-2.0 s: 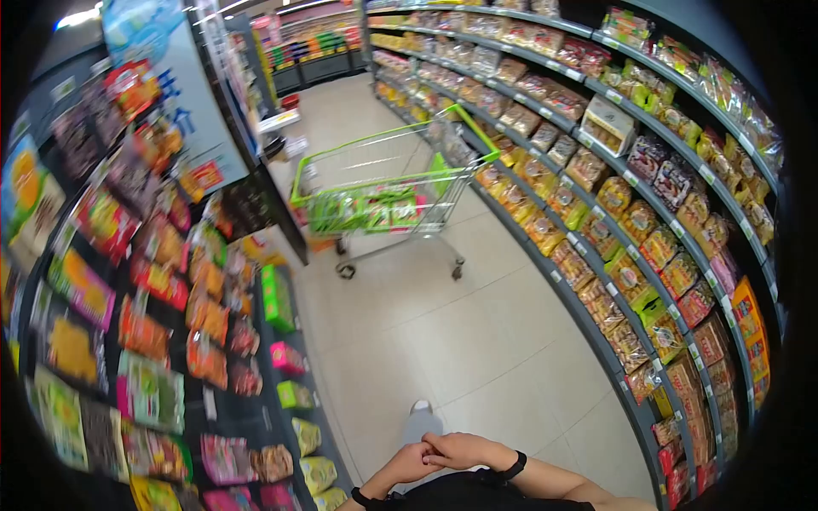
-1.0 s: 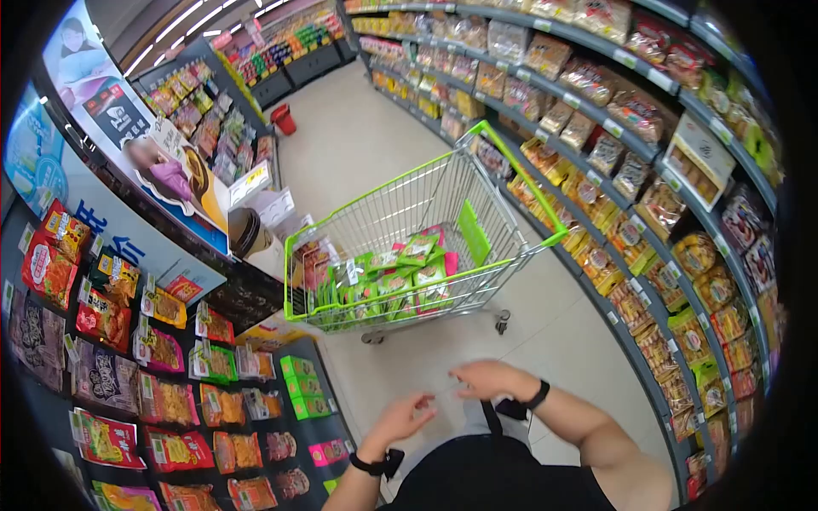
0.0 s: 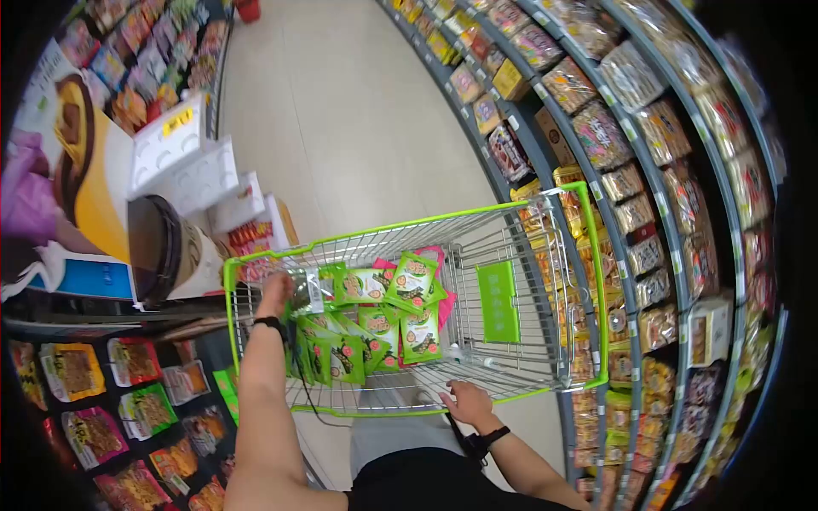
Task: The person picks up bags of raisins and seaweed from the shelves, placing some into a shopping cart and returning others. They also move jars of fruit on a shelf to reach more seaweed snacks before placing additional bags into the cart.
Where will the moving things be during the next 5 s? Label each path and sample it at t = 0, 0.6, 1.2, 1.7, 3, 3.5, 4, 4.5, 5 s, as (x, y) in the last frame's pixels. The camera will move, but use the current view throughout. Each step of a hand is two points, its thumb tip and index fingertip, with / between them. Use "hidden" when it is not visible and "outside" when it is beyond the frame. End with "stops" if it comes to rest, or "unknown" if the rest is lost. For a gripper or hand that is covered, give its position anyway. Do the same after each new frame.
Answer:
green bag of raisins: (311, 289) (313, 289) (321, 321) (442, 486) outside hidden hidden outside hidden
left hand: (285, 272)/(288, 274) (306, 288)/(284, 283) (316, 322)/(302, 317) (431, 493)/(400, 485) outside outside unknown
right hand: (443, 396)/(452, 387) (444, 394)/(451, 392) (449, 400)/(452, 393) (449, 464)/(426, 451) outside outside unknown

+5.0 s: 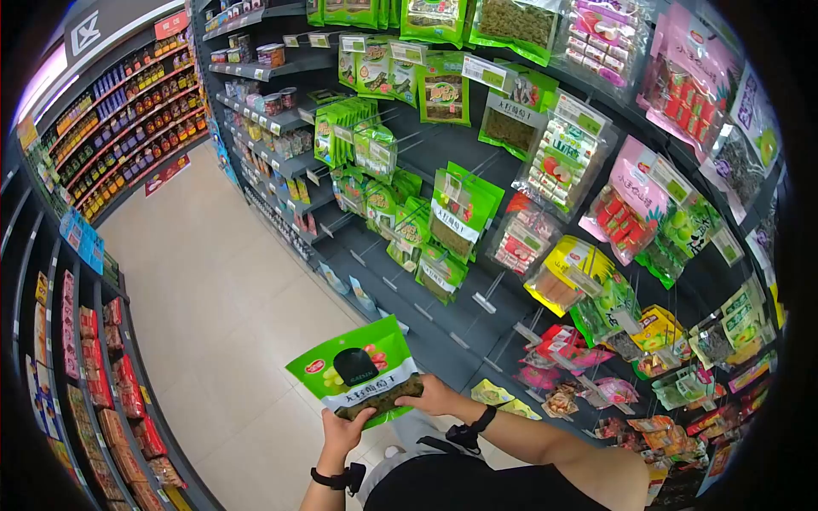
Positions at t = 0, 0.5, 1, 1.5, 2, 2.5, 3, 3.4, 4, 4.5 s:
green bag of raisins: (360, 373) (358, 257) (373, 194) (417, 123) (448, 119) (453, 111) (454, 117) (460, 113) (467, 112) (500, 120)
left hand: (373, 408)/(364, 401) (360, 301)/(352, 293) (362, 237)/(360, 226) (391, 161)/(398, 151) (419, 150)/(428, 146) (426, 141)/(428, 142) (422, 146)/(425, 146) (428, 141)/(431, 141) (438, 140)/(442, 139) (398, 163)/(395, 140)
right hand: (396, 403)/(396, 390) (380, 306)/(381, 295) (384, 246)/(390, 238) (429, 176)/(437, 173) (463, 176)/(476, 178) (471, 165)/(487, 169) (467, 178)/(488, 178) (475, 173)/(497, 177) (486, 166)/(502, 170) (499, 150)/(512, 160)

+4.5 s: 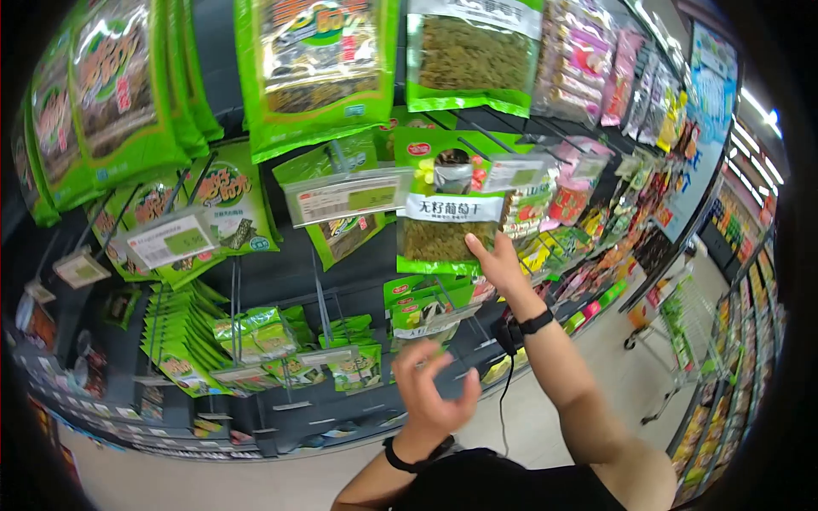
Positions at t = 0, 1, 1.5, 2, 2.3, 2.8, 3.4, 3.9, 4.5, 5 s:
left hand: (471, 371)/(444, 355) (626, 411)/(625, 412) (731, 328)/(726, 319) (737, 272)/(754, 279) (736, 257)/(750, 262) (760, 281)/(770, 290) unknown
right hand: (468, 235)/(473, 231) (546, 327)/(543, 306) (656, 353)/(654, 347) (644, 388)/(640, 388) (639, 449)/(636, 455) (651, 438)/(647, 442) (693, 401)/(691, 402) (686, 418)/(684, 419) (711, 322)/(711, 323) (689, 321)/(685, 323)

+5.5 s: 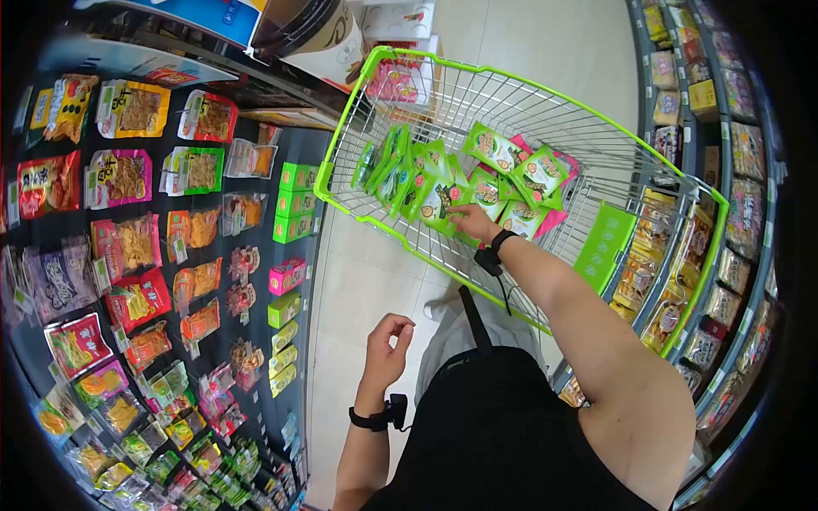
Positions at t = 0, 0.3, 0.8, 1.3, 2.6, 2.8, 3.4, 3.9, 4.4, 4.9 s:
green seaweed snack bag: (444, 204) (465, 209) (363, 314) (302, 479) outside outside outside outside outside outside
left hand: (411, 326)/(412, 326) (390, 382)/(388, 377) (371, 443)/(369, 437) (312, 490)/(308, 481) outside outside outside outside outside outside
right hand: (449, 220)/(448, 215) (490, 224)/(494, 221) (374, 355)/(376, 351) (314, 488)/(310, 487) outside outside outside outside outside outside

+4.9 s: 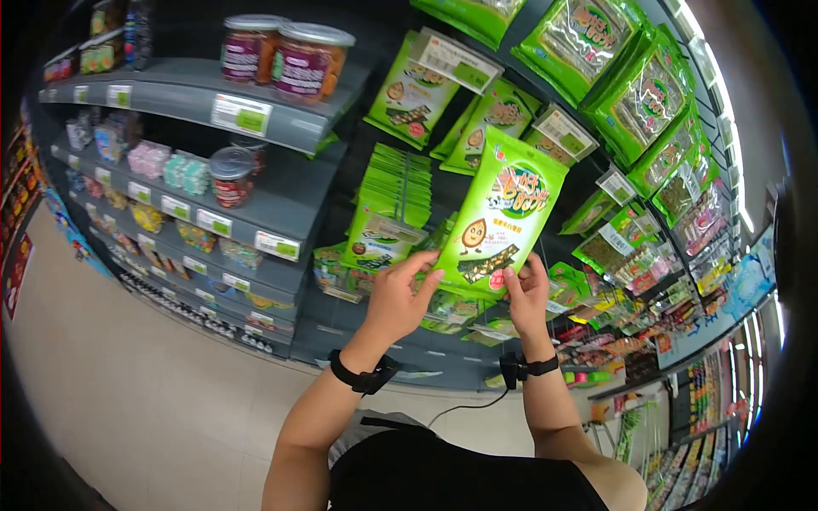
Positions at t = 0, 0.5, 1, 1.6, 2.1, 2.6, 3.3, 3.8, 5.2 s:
green seaweed snack bag: (501, 215) (509, 166) (495, 172) (517, 162) (504, 154) (498, 130) (529, 145) hidden hidden
left hand: (440, 275)/(437, 255) (448, 230)/(449, 210) (459, 224)/(458, 205) (454, 229)/(458, 209) (445, 215)/(443, 187) (437, 263)/(433, 247) (574, 407)/(575, 399) (567, 480)/(566, 475) (638, 490)/(637, 491)
right hand: (506, 268)/(512, 250) (512, 239)/(518, 228) (516, 221)/(521, 209) (519, 232)/(524, 227) (510, 212)/(515, 202) (500, 191)/(508, 187) (569, 387)/(567, 387) (567, 475)/(567, 471) (629, 493)/(628, 492)

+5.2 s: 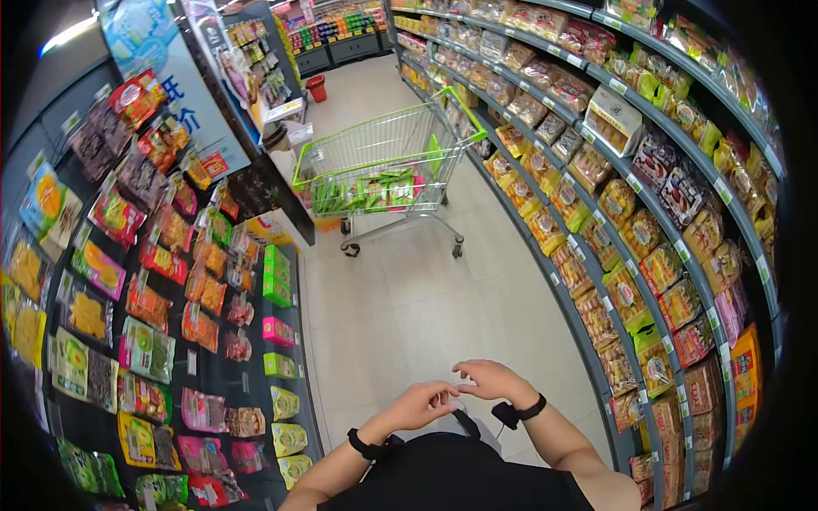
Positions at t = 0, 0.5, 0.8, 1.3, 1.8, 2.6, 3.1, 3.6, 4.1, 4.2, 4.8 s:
shopping cart with green trim: (381, 169) (381, 169) (381, 169) (381, 169) (392, 163) (402, 182) (411, 223) (429, 276) (434, 311) (437, 322) (456, 380)
left hand: (454, 407)/(457, 395) (428, 296)/(430, 291) (388, 219)/(390, 216) (358, 188)/(356, 189) (370, 166)/(360, 167) (379, 189)/(370, 194) (380, 255)/(378, 250) (391, 331)/(391, 330) (398, 378)/(395, 374) (381, 383)/(375, 372) (362, 446)/(355, 431)
right hand: (458, 389)/(457, 371) (426, 305)/(426, 301) (394, 232)/(398, 228) (385, 183)/(391, 180) (404, 162)/(408, 161) (419, 180)/(421, 180) (441, 236)/(444, 235) (459, 313)/(460, 313) (471, 375)/(475, 365) (479, 387)/(480, 381) (484, 459)/(494, 454)

